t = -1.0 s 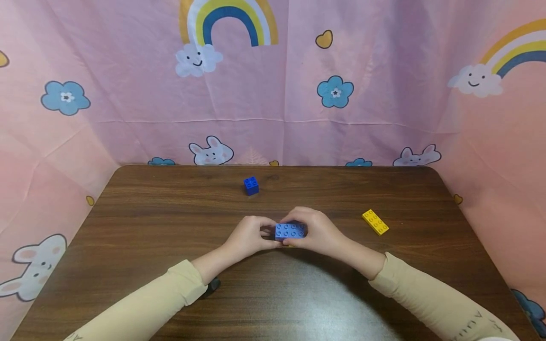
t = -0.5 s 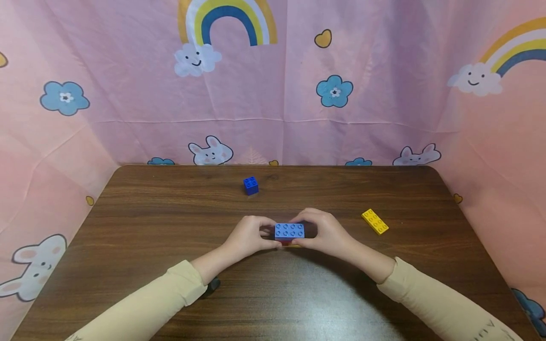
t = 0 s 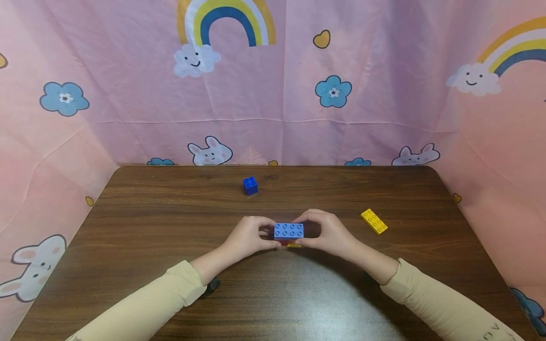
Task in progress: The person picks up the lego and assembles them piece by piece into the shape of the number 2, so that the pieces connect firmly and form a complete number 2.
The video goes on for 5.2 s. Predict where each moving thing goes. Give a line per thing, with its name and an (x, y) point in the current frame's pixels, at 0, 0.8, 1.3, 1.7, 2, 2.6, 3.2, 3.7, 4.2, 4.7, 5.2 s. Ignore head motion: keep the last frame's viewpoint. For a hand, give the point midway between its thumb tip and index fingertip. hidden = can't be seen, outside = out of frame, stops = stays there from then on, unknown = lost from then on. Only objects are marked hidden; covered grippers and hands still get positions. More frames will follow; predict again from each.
left hand: (272, 238) (267, 237) (260, 233) (250, 223) (243, 216) (235, 202) (232, 193) (232, 188) (237, 186) (242, 184) (242, 184)

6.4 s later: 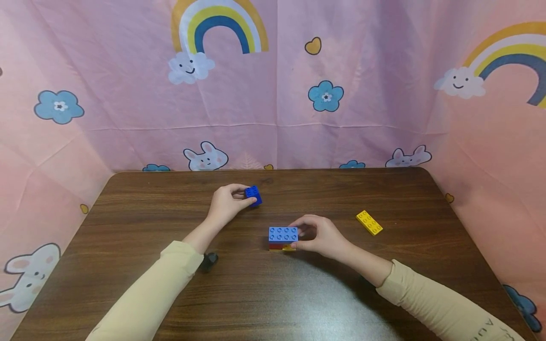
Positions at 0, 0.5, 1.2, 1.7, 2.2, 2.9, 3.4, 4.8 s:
dark blue square lego brick: (253, 195) (258, 196) (275, 208) (283, 213) (287, 221) (290, 226) stops
left hand: (243, 193) (249, 195) (265, 207) (274, 211) (279, 220) (282, 224) (283, 227) (283, 230)

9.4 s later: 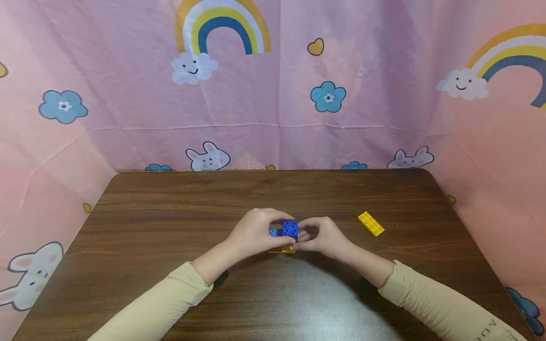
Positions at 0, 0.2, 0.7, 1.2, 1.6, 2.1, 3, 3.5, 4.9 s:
right hand: (285, 239) (284, 238) (285, 238) (285, 238) (286, 238) (286, 238) (286, 237) (299, 227) (353, 203)

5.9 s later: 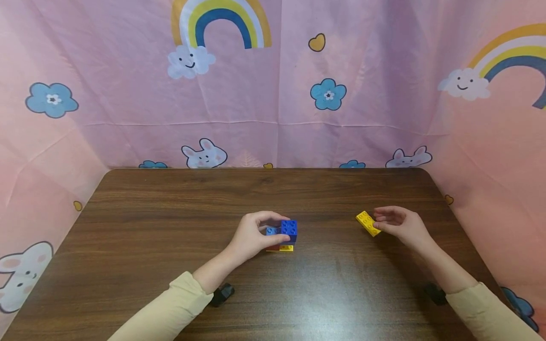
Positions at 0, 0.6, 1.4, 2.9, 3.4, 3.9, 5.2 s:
yellow rectangular lego brick: (369, 224) (369, 224) (369, 223) (369, 222) (360, 220) (350, 218) (326, 205)
right hand: (365, 217) (365, 222) (362, 228) (363, 226) (355, 223) (344, 221) (323, 209)

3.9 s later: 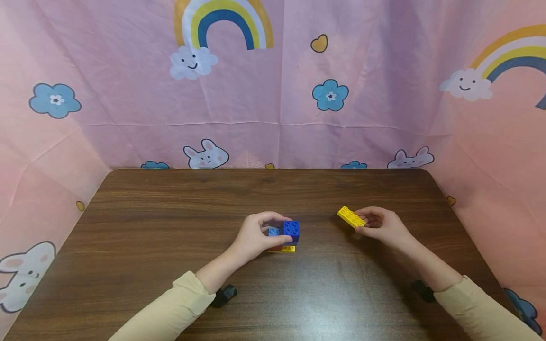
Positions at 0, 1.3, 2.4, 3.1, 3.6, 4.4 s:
yellow rectangular lego brick: (352, 219) (328, 206) (312, 212) (300, 216) (291, 221) (283, 223)
right hand: (346, 221) (325, 209) (309, 214) (298, 219) (288, 222) (281, 224)

